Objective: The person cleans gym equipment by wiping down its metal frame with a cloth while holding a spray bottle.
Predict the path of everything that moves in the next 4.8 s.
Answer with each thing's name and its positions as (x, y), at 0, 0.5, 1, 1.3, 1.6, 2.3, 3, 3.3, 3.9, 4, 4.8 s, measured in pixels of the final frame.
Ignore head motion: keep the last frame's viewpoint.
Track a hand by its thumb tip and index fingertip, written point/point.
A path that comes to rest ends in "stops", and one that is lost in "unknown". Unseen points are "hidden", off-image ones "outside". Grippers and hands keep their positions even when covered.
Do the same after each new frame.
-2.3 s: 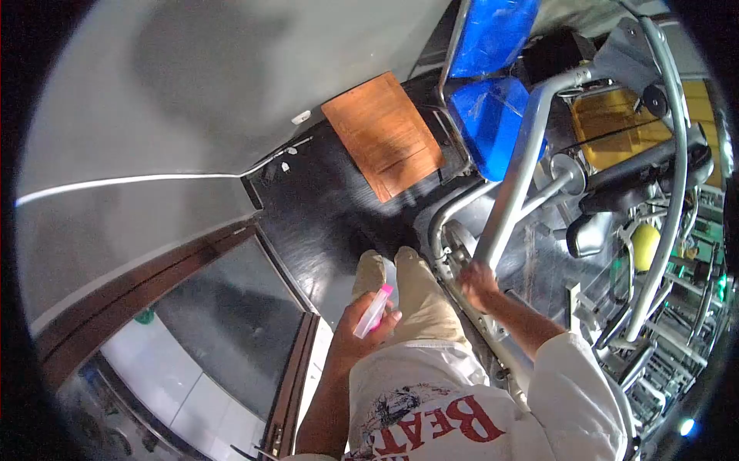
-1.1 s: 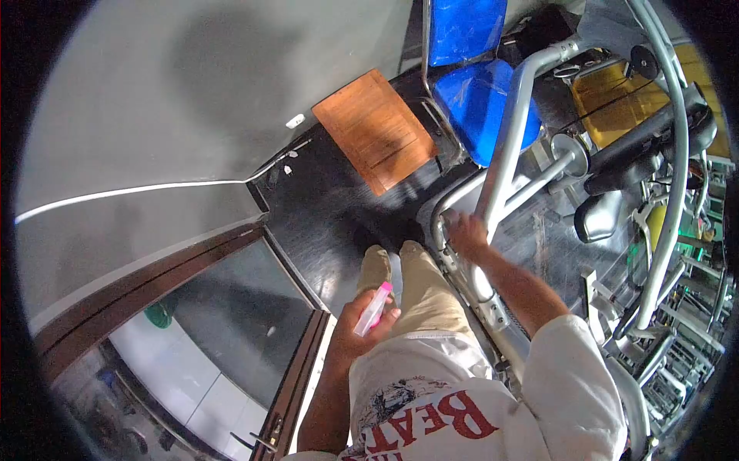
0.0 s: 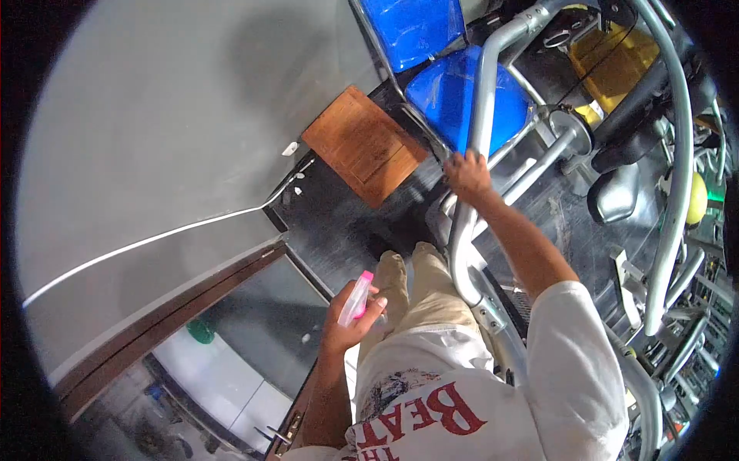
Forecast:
clear spray bottle with pink nozzle: (358, 303) (407, 277) (464, 267) (469, 261) (472, 261) (476, 231) (487, 174) stops
small grey cloth: (453, 168) (463, 212) (480, 248) (491, 202) (479, 247) (485, 225) (492, 231) (494, 219) (498, 204) (496, 238) (486, 241)
left hand: (382, 302)/(374, 292) (432, 277)/(424, 266) (485, 271)/(474, 264) (489, 262)/(477, 259) (492, 263)/(479, 258) (496, 237)/(484, 231) (512, 179)/(508, 173) (507, 177)/(503, 174) (509, 177)/(506, 170) (508, 176)/(506, 172) (505, 173)/(501, 173)
right hand: (450, 174)/(451, 170) (461, 220)/(468, 207) (482, 241)/(480, 242) (491, 197)/(490, 200) (478, 245)/(476, 244) (486, 223)/(482, 227) (487, 231)/(492, 229) (491, 220)/(490, 219) (495, 207)/(497, 206) (492, 239)/(494, 238) (484, 240)/(486, 240)

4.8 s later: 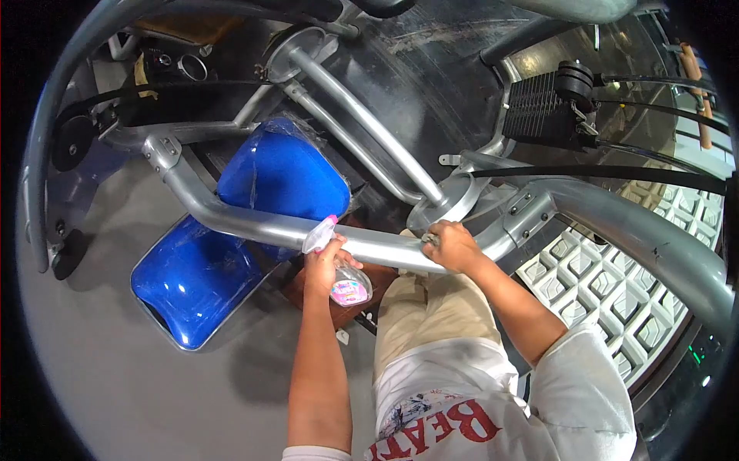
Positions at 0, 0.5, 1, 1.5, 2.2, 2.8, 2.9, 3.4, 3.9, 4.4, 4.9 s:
small grey cloth: (430, 239) (437, 235) (371, 227) (372, 224) (374, 224) (388, 238) (385, 236) (400, 235) (397, 235) (399, 236) (396, 230)
right hand: (427, 246)/(430, 233) (436, 245)/(440, 233) (371, 239)/(373, 223) (374, 236)/(371, 227) (375, 231)/(374, 224) (389, 247)/(384, 237) (389, 247)/(384, 236) (396, 247)/(395, 239) (397, 247)/(393, 238) (396, 242)/(393, 230) (400, 236)/(397, 228)

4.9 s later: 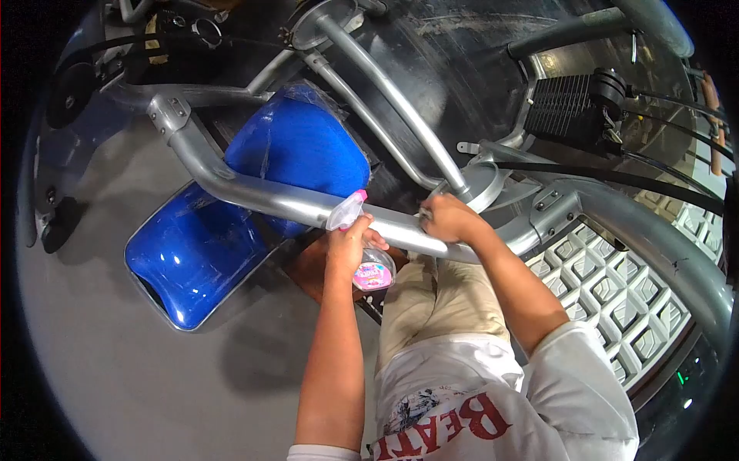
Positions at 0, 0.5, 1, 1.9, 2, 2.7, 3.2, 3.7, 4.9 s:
small grey cloth: (425, 213) (425, 210) (427, 211) (439, 209) (444, 214) (472, 242) (479, 241) (482, 241) (494, 227)
right hand: (429, 220)/(425, 212) (426, 219)/(423, 207) (429, 218)/(428, 209) (438, 220)/(439, 213) (442, 222)/(442, 216) (469, 248)/(466, 239) (478, 247)/(477, 240) (482, 249)/(478, 240) (500, 236)/(494, 225)

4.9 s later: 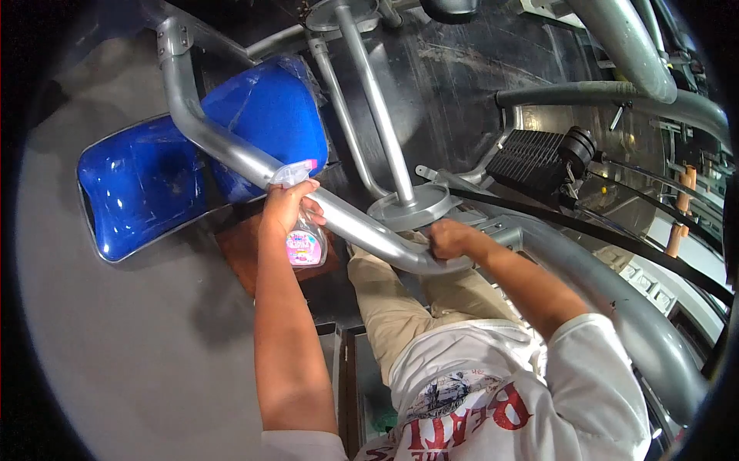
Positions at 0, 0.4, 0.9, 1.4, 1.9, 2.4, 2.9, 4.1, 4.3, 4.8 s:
clear spray bottle with pink nozzle: (301, 224) (302, 224) (302, 223) (302, 223) (302, 223) (302, 222) (302, 221) (266, 215) (229, 216) (210, 194)
small grey cloth: (432, 241) (445, 251) (449, 226) (395, 219) (390, 213) (415, 232) (367, 202) (305, 159) (371, 202) (266, 138)
left hand: (315, 181)/(314, 181) (315, 182)/(314, 178) (313, 182)/(313, 173) (315, 179)/(314, 174) (312, 182)/(311, 173) (311, 183)/(311, 167) (309, 185)/(310, 171) (281, 199)/(274, 175) (243, 203)/(232, 182) (222, 173)/(216, 175)
right hand: (436, 250)/(433, 240) (448, 256)/(443, 248) (450, 244)/(449, 236) (391, 222)/(392, 218) (383, 214)/(384, 213) (407, 235)/(408, 231) (360, 210)/(362, 198) (296, 163)/(306, 162) (361, 203)/(371, 202) (258, 144)/(273, 141)

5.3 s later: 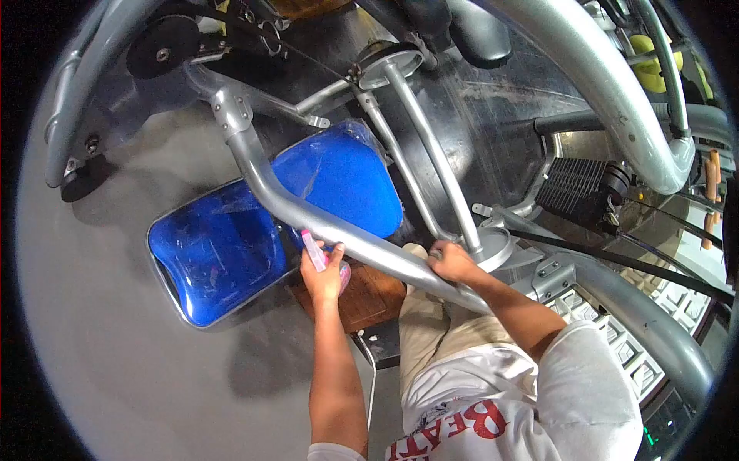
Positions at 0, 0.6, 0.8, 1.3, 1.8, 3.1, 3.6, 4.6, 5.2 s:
clear spray bottle with pink nozzle: (324, 260) (318, 245) stops
small grey cloth: (436, 254) (392, 234) (405, 242) (347, 217) (292, 187) (252, 124) (270, 165) (250, 153) (250, 154)
right hand: (430, 260)/(437, 249) (386, 239)/(388, 239) (396, 242)/(397, 242) (342, 224)/(344, 218) (286, 190)/(291, 186) (246, 116)/(253, 120) (263, 160)/(271, 168) (241, 156)/(249, 151) (245, 156)/(254, 154)

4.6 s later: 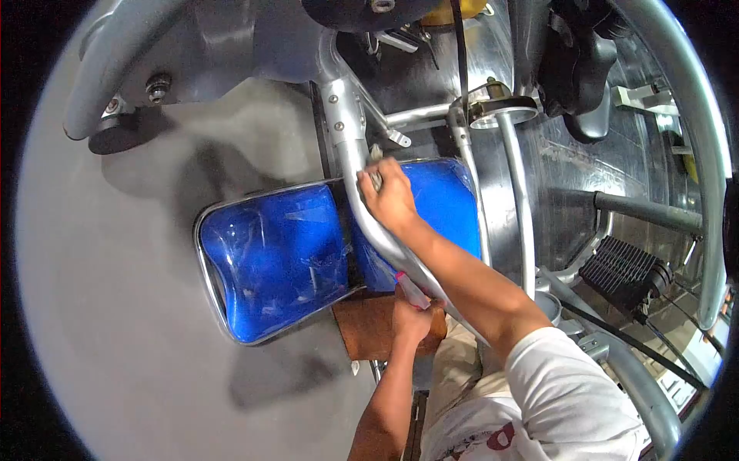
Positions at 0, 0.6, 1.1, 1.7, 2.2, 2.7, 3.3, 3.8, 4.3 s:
clear spray bottle with pink nozzle: (413, 292) (412, 290) (411, 293) (409, 291) (410, 295) (409, 297) (414, 300) (457, 383) (463, 415)
small grey cloth: (374, 173) (369, 173) (368, 139) (367, 136) (376, 143) (462, 274) (405, 231) (518, 327) (511, 317)
left hand: (444, 304)/(416, 281) (438, 302)/(416, 281) (437, 304)/(413, 286) (442, 304)/(413, 281) (438, 305)/(423, 289) (434, 304)/(422, 289) (441, 301)/(421, 300) (474, 375)/(464, 375) (479, 405)/(469, 404)
right hand: (362, 174)/(372, 170) (363, 173)/(374, 174) (360, 133)/(372, 136) (367, 136)/(375, 137) (379, 134)/(380, 138) (456, 280)/(458, 275) (410, 237)/(412, 234) (519, 330)/(522, 319) (506, 327)/(508, 314)

